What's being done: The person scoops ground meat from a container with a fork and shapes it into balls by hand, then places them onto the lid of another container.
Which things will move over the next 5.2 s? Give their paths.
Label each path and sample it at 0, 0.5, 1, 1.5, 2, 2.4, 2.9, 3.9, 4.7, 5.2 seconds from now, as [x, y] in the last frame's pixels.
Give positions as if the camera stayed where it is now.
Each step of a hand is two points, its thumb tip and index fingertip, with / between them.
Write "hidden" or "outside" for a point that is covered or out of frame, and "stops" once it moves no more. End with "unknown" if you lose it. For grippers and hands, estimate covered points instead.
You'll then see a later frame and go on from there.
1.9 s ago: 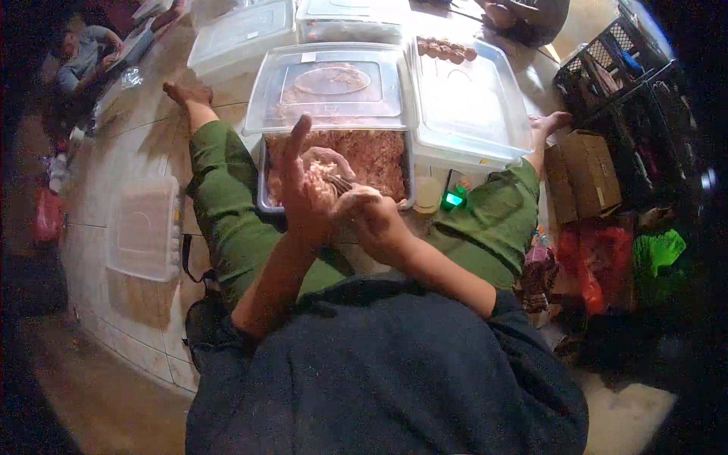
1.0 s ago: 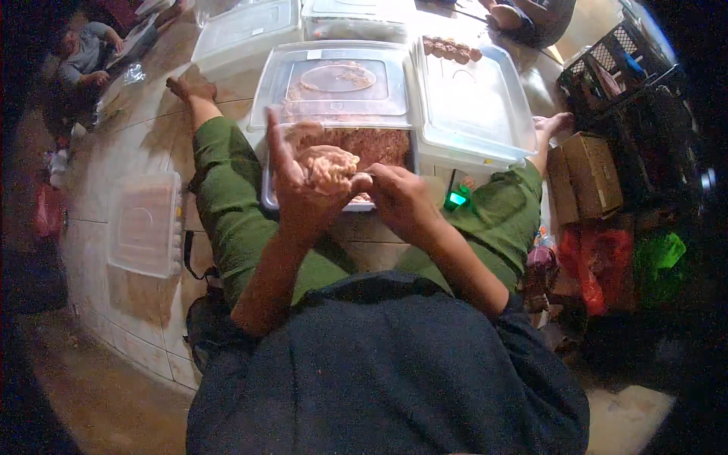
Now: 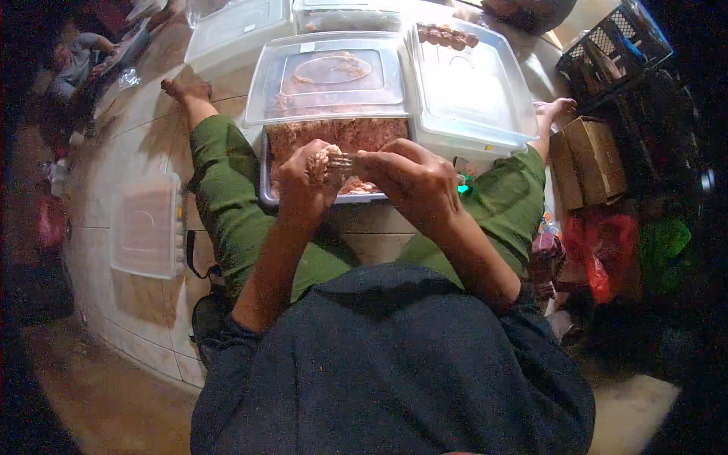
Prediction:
metal fork: [353, 162] [410, 144] [419, 143] [360, 183] [368, 169] [354, 189] [362, 174] [422, 172] [365, 170] [383, 175]
ground meat ball dumpling: [325, 162] [321, 163] [329, 171] [329, 175] [321, 171] [330, 170] [320, 168] [317, 178] [326, 183] [336, 177]
left hand: [353, 167]/[333, 157] [343, 173]/[300, 117] [365, 183]/[353, 162] [356, 180]/[345, 171] [352, 177]/[327, 139] [357, 170]/[340, 143] [343, 181]/[329, 167] [346, 178]/[335, 149] [350, 183]/[339, 182] [361, 191]/[306, 126]
right hand: [373, 173]/[369, 158] [425, 153]/[417, 143] [439, 160]/[431, 149] [381, 189]/[370, 183] [391, 174]/[380, 164] [368, 207]/[361, 187] [383, 189]/[373, 177] [432, 173]/[433, 172] [386, 178]/[380, 165] [395, 180]/[386, 175]

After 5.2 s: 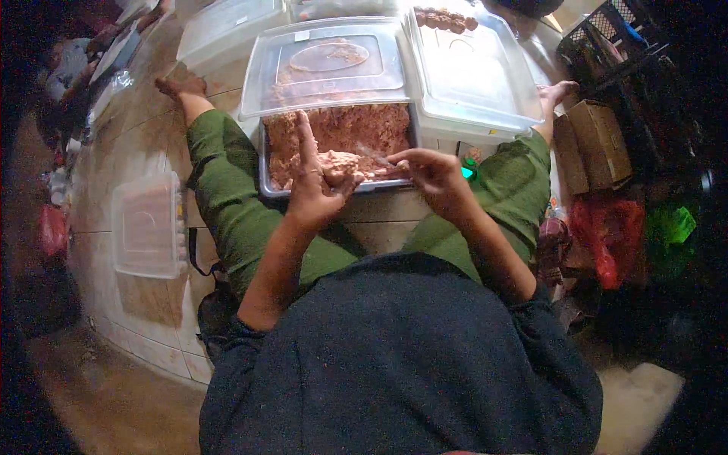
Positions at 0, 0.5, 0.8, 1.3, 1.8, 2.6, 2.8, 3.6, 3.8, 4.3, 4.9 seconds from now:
metal fork: [384, 162] [358, 173] [366, 172] [366, 173] [359, 174] [394, 153] [390, 158] [367, 176] [366, 180] [363, 172] [364, 155]
ground meat ball dumpling: [337, 166] [328, 171] [326, 176] [333, 173] [327, 175] [325, 181] [324, 174] [331, 179] [327, 181] [329, 171] [320, 166]
left hand: [363, 179]/[302, 114] [357, 181]/[344, 170] [363, 180]/[341, 159] [363, 184]/[351, 155] [357, 181]/[341, 165] [359, 182]/[347, 174] [357, 184]/[340, 152] [354, 182]/[343, 175] [352, 183]/[341, 162] [354, 173]/[338, 139] [351, 177]/[318, 127]
right hand: [398, 167]/[388, 161] [380, 178]/[372, 167] [390, 169]/[382, 162] [380, 179]/[374, 167] [382, 176]/[375, 167] [405, 158]/[398, 147] [401, 165]/[394, 156] [387, 181]/[378, 169] [386, 180]/[377, 171] [381, 187]/[369, 170] [376, 161]/[364, 147]

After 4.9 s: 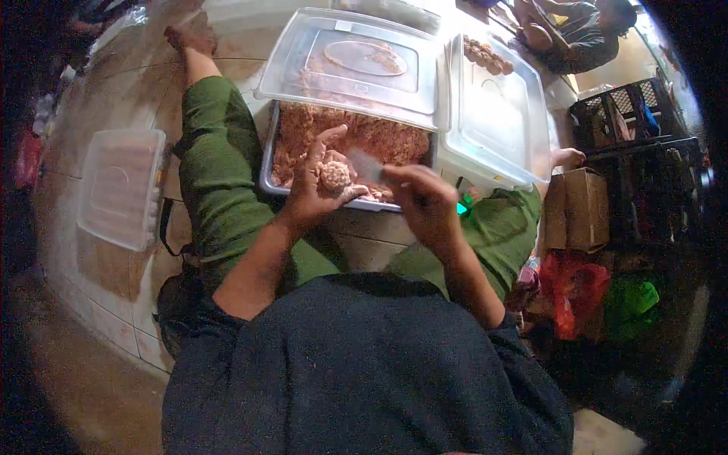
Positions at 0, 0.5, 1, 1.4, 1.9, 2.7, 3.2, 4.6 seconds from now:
metal fork: [378, 172] [400, 183] stops
ground meat ball dumpling: [334, 174] [380, 188] [526, 93] [516, 79] [513, 72] stops
left hand: [364, 194]/[344, 132] [380, 218]/[356, 135] [354, 158]/[361, 154] [349, 162]/[353, 151] [349, 159]/[355, 151] [348, 163]/[350, 152] [350, 161]/[343, 151] [380, 211]/[393, 203]
right hand: [397, 186]/[390, 168] [377, 206]/[379, 154] [513, 93]/[531, 89] [505, 77]/[523, 76] [505, 86]/[503, 80] [501, 75]/[516, 75] [499, 76]/[518, 74] [425, 179]/[423, 174]

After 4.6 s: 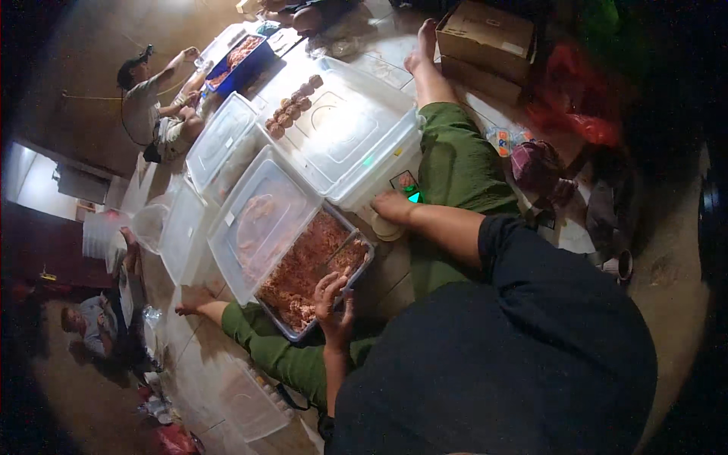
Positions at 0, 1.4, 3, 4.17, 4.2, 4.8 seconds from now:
metal fork: [359, 274] [310, 266] [343, 244] [318, 276] [319, 277] [313, 260]
round dumpling wrapper with meat filling: hidden [263, 321] [299, 303] [307, 295] stops
left hand: [348, 290]/[346, 280] [266, 319]/[257, 311] [283, 307]/[285, 291] [280, 294]/[290, 271] [281, 295]/[291, 272] [277, 300]/[288, 272]
right hand: [379, 212]/[376, 210] [310, 261]/[308, 260] [336, 248]/[343, 241] [325, 275]/[318, 273] [326, 277]/[319, 275] [323, 260]/[319, 259]

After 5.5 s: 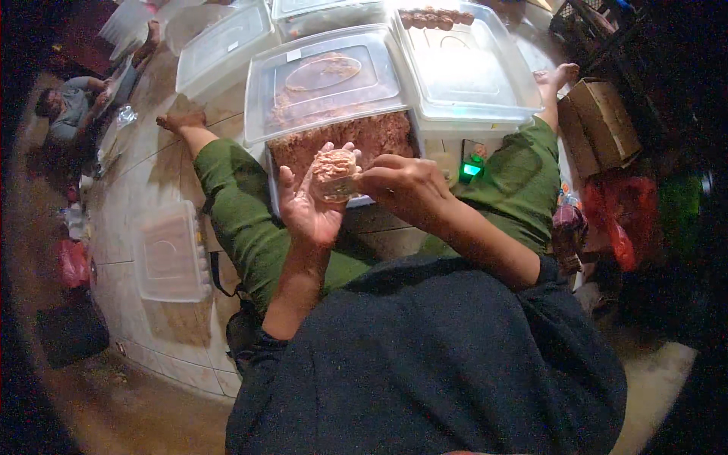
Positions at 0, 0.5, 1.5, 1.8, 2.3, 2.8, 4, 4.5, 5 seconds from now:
metal fork: [355, 182] [380, 157] [370, 167] [374, 108] [392, 169] [383, 171] [359, 172] [374, 176] [350, 180]
round dumpling wrapper with meat filling: [334, 175] [325, 177] [359, 202] [345, 154] [349, 165] [336, 172] [327, 172] [311, 182] [321, 177]
left hand: [278, 165]/[330, 143] [286, 170]/[319, 140] [317, 173]/[354, 167] [332, 192]/[310, 123] [388, 168]/[335, 106] [380, 171]/[333, 118] [366, 175]/[277, 133] [365, 174]/[245, 129] [366, 184]/[269, 124]
right hand: [367, 190]/[367, 182] [396, 163]/[393, 156] [380, 190]/[375, 187] [372, 142]/[364, 143] [397, 168]/[377, 163] [373, 188]/[369, 171] [359, 192]/[352, 183] [370, 188]/[366, 177] [365, 201]/[369, 192]

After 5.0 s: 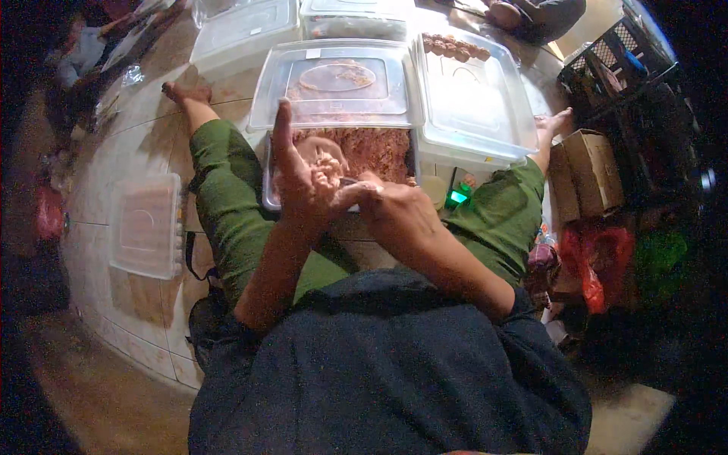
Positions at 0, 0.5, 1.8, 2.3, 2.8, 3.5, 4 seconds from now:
metal fork: [350, 182] [396, 161] [402, 157] [345, 182] [343, 187] [393, 157] [381, 170]
round dumpling wrapper with meat filling: [325, 173] [322, 166] [312, 176] [317, 174] [314, 185] [300, 185] [303, 178]
left hand: [369, 187]/[285, 111] [350, 163]/[343, 158] [354, 185]/[336, 176] [346, 179]/[333, 177] [344, 182]/[325, 170] [328, 184]/[315, 170] [327, 181]/[317, 143]
right hand: [361, 205]/[366, 197] [408, 173]/[409, 154] [411, 161]/[412, 158] [374, 185]/[364, 169] [365, 190]/[358, 180] [372, 162]/[373, 159] [382, 173]/[374, 161]

